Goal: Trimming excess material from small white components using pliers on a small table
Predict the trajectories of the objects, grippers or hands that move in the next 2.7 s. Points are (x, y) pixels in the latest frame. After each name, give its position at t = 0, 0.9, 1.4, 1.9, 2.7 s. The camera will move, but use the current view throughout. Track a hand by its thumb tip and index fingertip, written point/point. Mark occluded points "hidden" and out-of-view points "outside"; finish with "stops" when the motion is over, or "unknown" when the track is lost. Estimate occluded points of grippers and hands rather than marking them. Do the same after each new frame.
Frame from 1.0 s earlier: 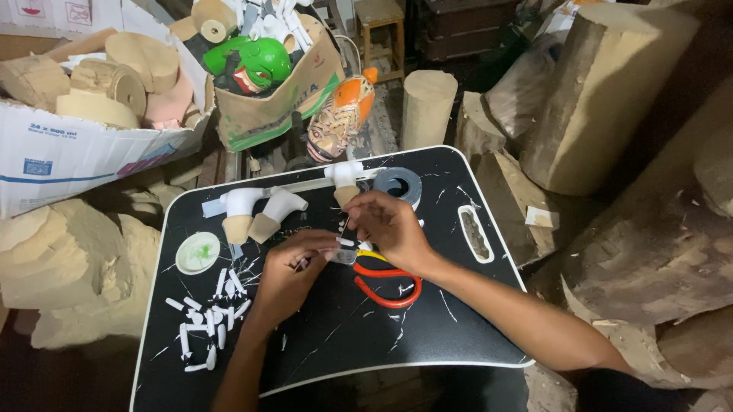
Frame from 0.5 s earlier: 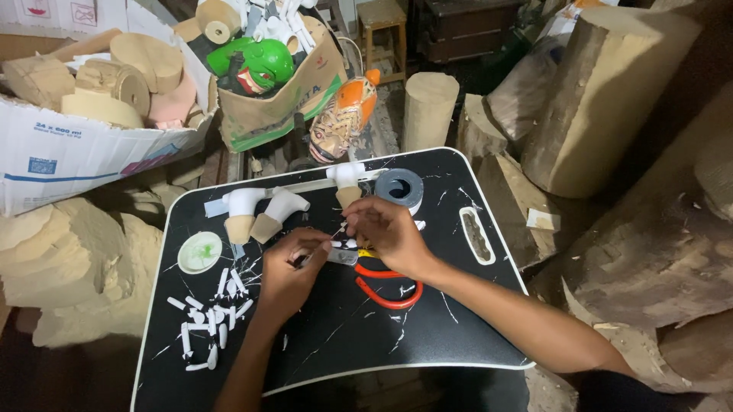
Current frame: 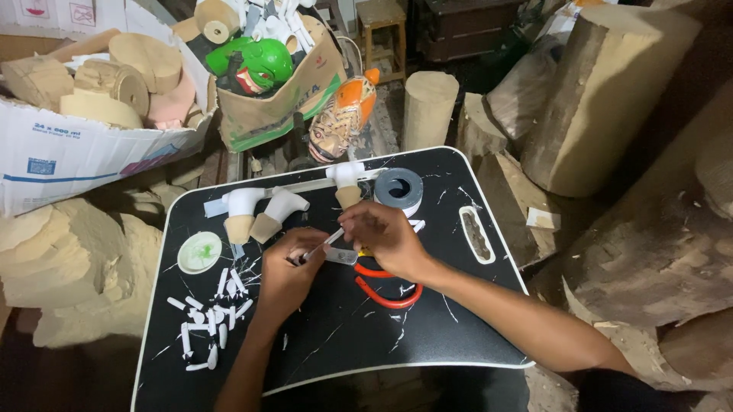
small white jointed plastic component: (334, 236) (336, 239) (337, 223) (326, 218) (340, 216)
left hand: (328, 246)/(329, 237) (342, 252)/(337, 242) (335, 244)/(328, 246) (333, 245)/(330, 239) (323, 243)/(331, 241)

